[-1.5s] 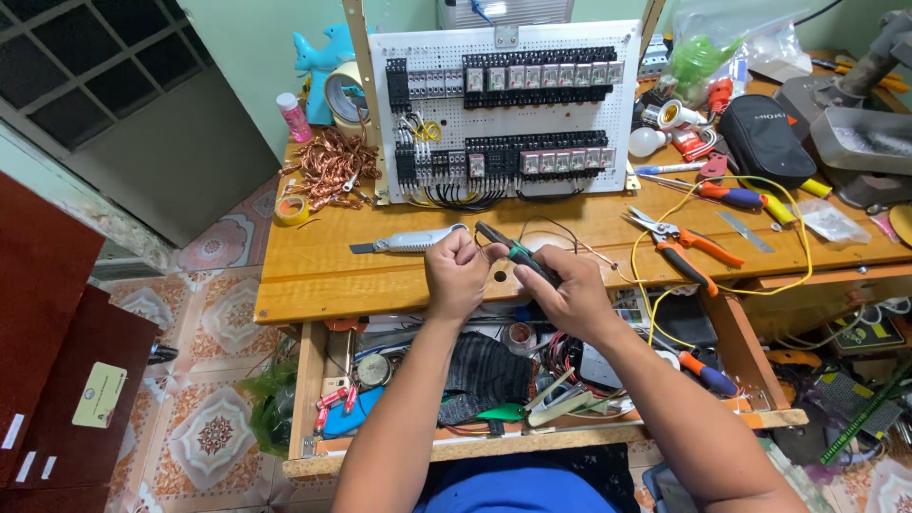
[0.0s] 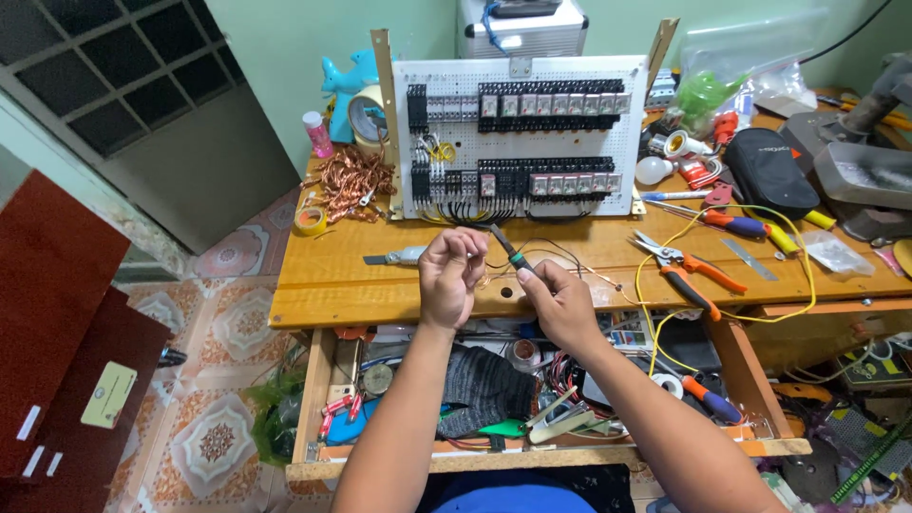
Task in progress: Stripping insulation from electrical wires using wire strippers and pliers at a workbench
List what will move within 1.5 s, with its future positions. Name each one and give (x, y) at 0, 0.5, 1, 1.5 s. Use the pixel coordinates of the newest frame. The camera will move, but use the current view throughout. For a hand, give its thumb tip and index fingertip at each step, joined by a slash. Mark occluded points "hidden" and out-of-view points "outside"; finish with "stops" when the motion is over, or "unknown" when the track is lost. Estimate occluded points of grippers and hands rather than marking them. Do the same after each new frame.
green and black pliers: (516, 259) (523, 253) (541, 247) (537, 259)
thin dark wire: (546, 249) (551, 231) (507, 225) (544, 227)
left hand: (455, 233)/(472, 252) (516, 254)/(519, 281) (465, 241)/(467, 265) (493, 264)/(499, 253)
right hand: (520, 271)/(526, 292) (527, 264)/(533, 282) (544, 261)/(548, 279) (537, 275)/(552, 278)

